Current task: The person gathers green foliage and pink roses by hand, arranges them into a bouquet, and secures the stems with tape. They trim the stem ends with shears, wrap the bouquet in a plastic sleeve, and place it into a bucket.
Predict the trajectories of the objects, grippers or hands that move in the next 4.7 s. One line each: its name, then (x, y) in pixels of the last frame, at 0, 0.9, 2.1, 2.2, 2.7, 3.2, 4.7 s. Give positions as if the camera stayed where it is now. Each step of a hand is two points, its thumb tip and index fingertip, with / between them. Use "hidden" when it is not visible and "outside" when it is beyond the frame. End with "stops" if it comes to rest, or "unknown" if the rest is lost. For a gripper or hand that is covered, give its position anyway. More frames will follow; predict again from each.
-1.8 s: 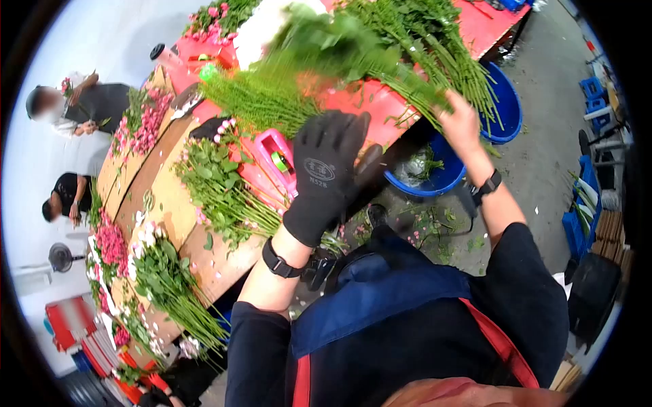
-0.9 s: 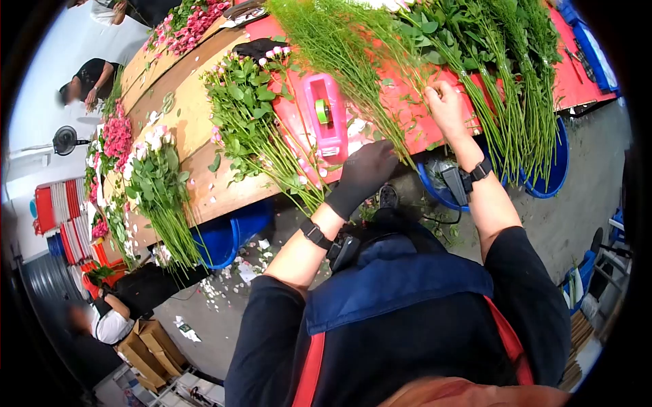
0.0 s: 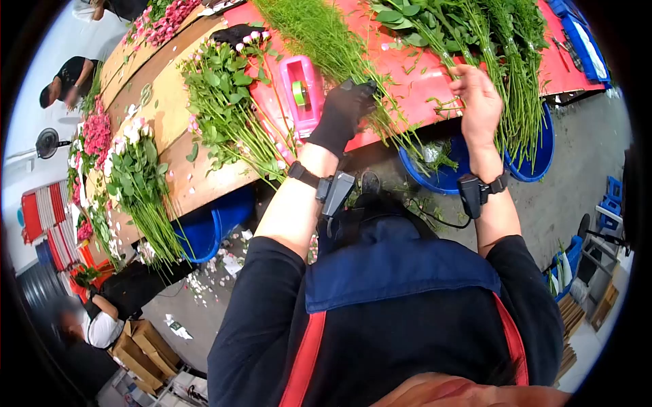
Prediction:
rose and feathery foliage bouquet: hidden hidden (431, 16) (366, 46) (221, 162) (150, 225) (154, 188)
left hand: (368, 89)/(365, 86) (329, 85)/(337, 83) (362, 74)/(350, 55) (347, 73)/(361, 58) (239, 211)/(254, 190) (167, 244)/(170, 240) (165, 187)/(173, 176)
right hand: (471, 72)/(457, 68) (598, 116)/(590, 106) (463, 94)/(438, 96) (401, 120)/(383, 119) (281, 242)/(278, 238) (203, 256)/(204, 252) (229, 178)/(237, 170)

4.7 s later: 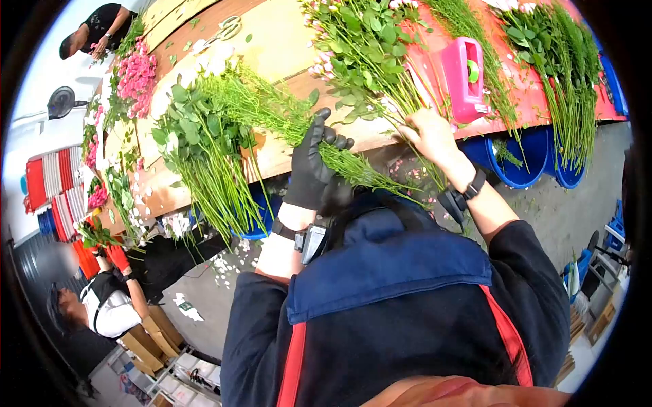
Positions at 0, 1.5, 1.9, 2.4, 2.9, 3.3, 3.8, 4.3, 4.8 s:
rose and feathery foliage bouquet: (290, 122) (272, 125) (255, 143) (252, 145) (193, 235) (185, 242) (176, 226) (173, 214) (165, 226)
left hand: (318, 123)/(327, 112) (306, 154)/(315, 143) (290, 152)/(298, 139) (305, 185)/(300, 153) (215, 226)/(219, 211) (198, 236)/(204, 222) (185, 223)/(195, 210) (183, 215)/(191, 200) (197, 240)/(183, 228)
right hand: (403, 131)/(411, 123) (324, 158)/(326, 150) (368, 121)/(374, 118) (323, 161)/(325, 158) (236, 164)/(246, 166) (220, 169)/(231, 152) (217, 168)/(228, 160) (208, 196)/(210, 190) (199, 240)/(193, 234)

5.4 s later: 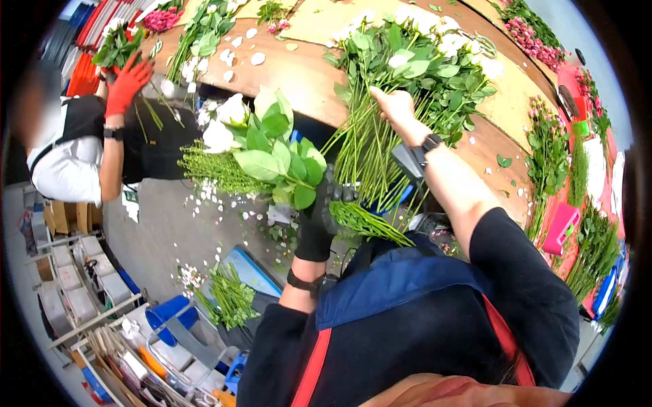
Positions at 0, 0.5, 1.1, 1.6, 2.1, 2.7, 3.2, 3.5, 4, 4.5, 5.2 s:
rose and feathery foliage bouquet: (280, 173) (292, 154) (429, 124) (503, 151) (522, 249) (542, 263) (535, 236) (540, 245) (541, 278) (557, 259) (582, 248)
left hand: (328, 182)/(334, 164) (342, 172)/(354, 158) (457, 184)/(460, 167) (545, 219)/(542, 211) (547, 278)/(550, 271) (563, 293)/(558, 283) (563, 265)/(563, 255) (564, 273)/(567, 263) (575, 296)/(559, 299) (565, 290)/(571, 280) (560, 291)/(564, 282)
right hand: (372, 93)/(383, 108) (443, 98)/(439, 94) (453, 197)/(459, 189) (526, 233)/(538, 218) (563, 278)/(563, 267) (557, 277)/(558, 270) (556, 265)/(555, 261) (574, 271)/(569, 271) (561, 278)/(565, 273) (572, 310)/(577, 307) (573, 264)/(573, 263)

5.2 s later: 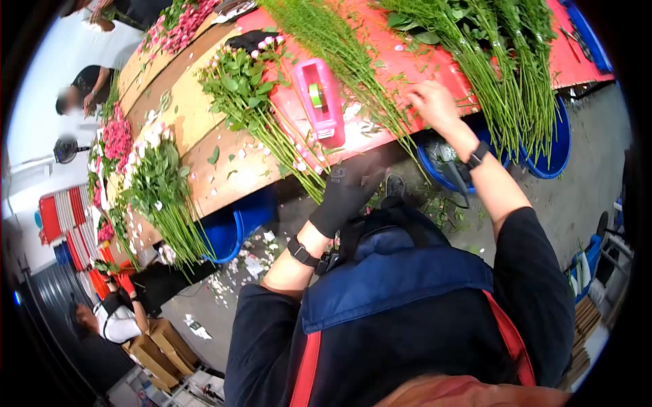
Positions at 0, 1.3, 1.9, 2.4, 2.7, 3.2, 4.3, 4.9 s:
pink rose and feathery foliage bouquet: hidden (374, 81) (326, 133) (248, 168) (205, 202) (185, 201) (194, 184) (177, 199)
left hand: (382, 174)/(377, 156) (436, 155)/(439, 140) (374, 177)/(379, 159) (249, 199)/(258, 190) (220, 220)/(223, 197) (193, 202)/(200, 192) (204, 207)/(204, 187) (194, 195)/(204, 185)
right hand: (413, 95)/(416, 90) (450, 163)/(450, 154) (423, 203)/(419, 195) (330, 259)/(335, 251) (260, 171)/(272, 167) (246, 152)/(250, 148) (261, 221)/(261, 217) (296, 156)/(302, 154)

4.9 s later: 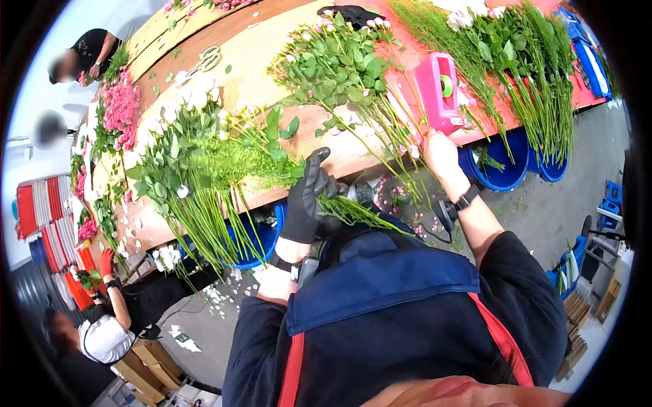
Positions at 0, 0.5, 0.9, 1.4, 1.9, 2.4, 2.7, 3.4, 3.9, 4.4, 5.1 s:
pink rose and feathery foliage bouquet: (275, 168) (274, 173) (242, 207) (178, 281) (174, 289) (175, 286) (177, 273) (206, 232) stops
left hand: (313, 164)/(328, 151) (311, 165)/(329, 150) (266, 212)/(282, 212) (190, 274)/(198, 258) (185, 284)/(193, 273) (185, 285)/(194, 274) (187, 273)/(197, 261) (211, 245)/(221, 235) (226, 234)/(234, 227) (217, 240)/(225, 233) (212, 234)/(220, 229)
right hand: (424, 138)/(427, 137) (419, 166)/(422, 161) (345, 233)/(346, 227) (205, 201)/(223, 193) (199, 206)/(210, 196) (202, 203)/(205, 203) (242, 226)/(244, 227) (267, 256)/(265, 251) (256, 248)/(253, 242) (256, 238)/(257, 234) (264, 247)/(262, 238)

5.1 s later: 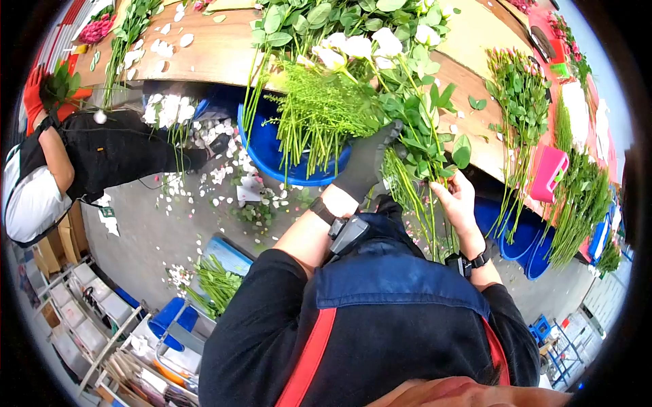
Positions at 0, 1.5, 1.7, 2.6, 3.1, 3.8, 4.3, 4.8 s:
pink rose and feathery foliage bouquet: (372, 117) (377, 119) (380, 122) (468, 158) (527, 205) (537, 181) (535, 201) (536, 214)
left hand: (398, 126)/(403, 130) (400, 135)/(411, 136) (402, 140)/(413, 141) (490, 226)/(493, 211) (531, 227)/(531, 218) (528, 240)/(528, 231) (536, 230)/(539, 222) (546, 245)/(563, 224)
right hand: (432, 186)/(436, 176) (432, 156)/(429, 159) (429, 163)/(423, 164) (476, 231)/(476, 228) (522, 238)/(522, 224) (528, 238)/(527, 238) (548, 244)/(543, 238) (544, 237)/(547, 235)

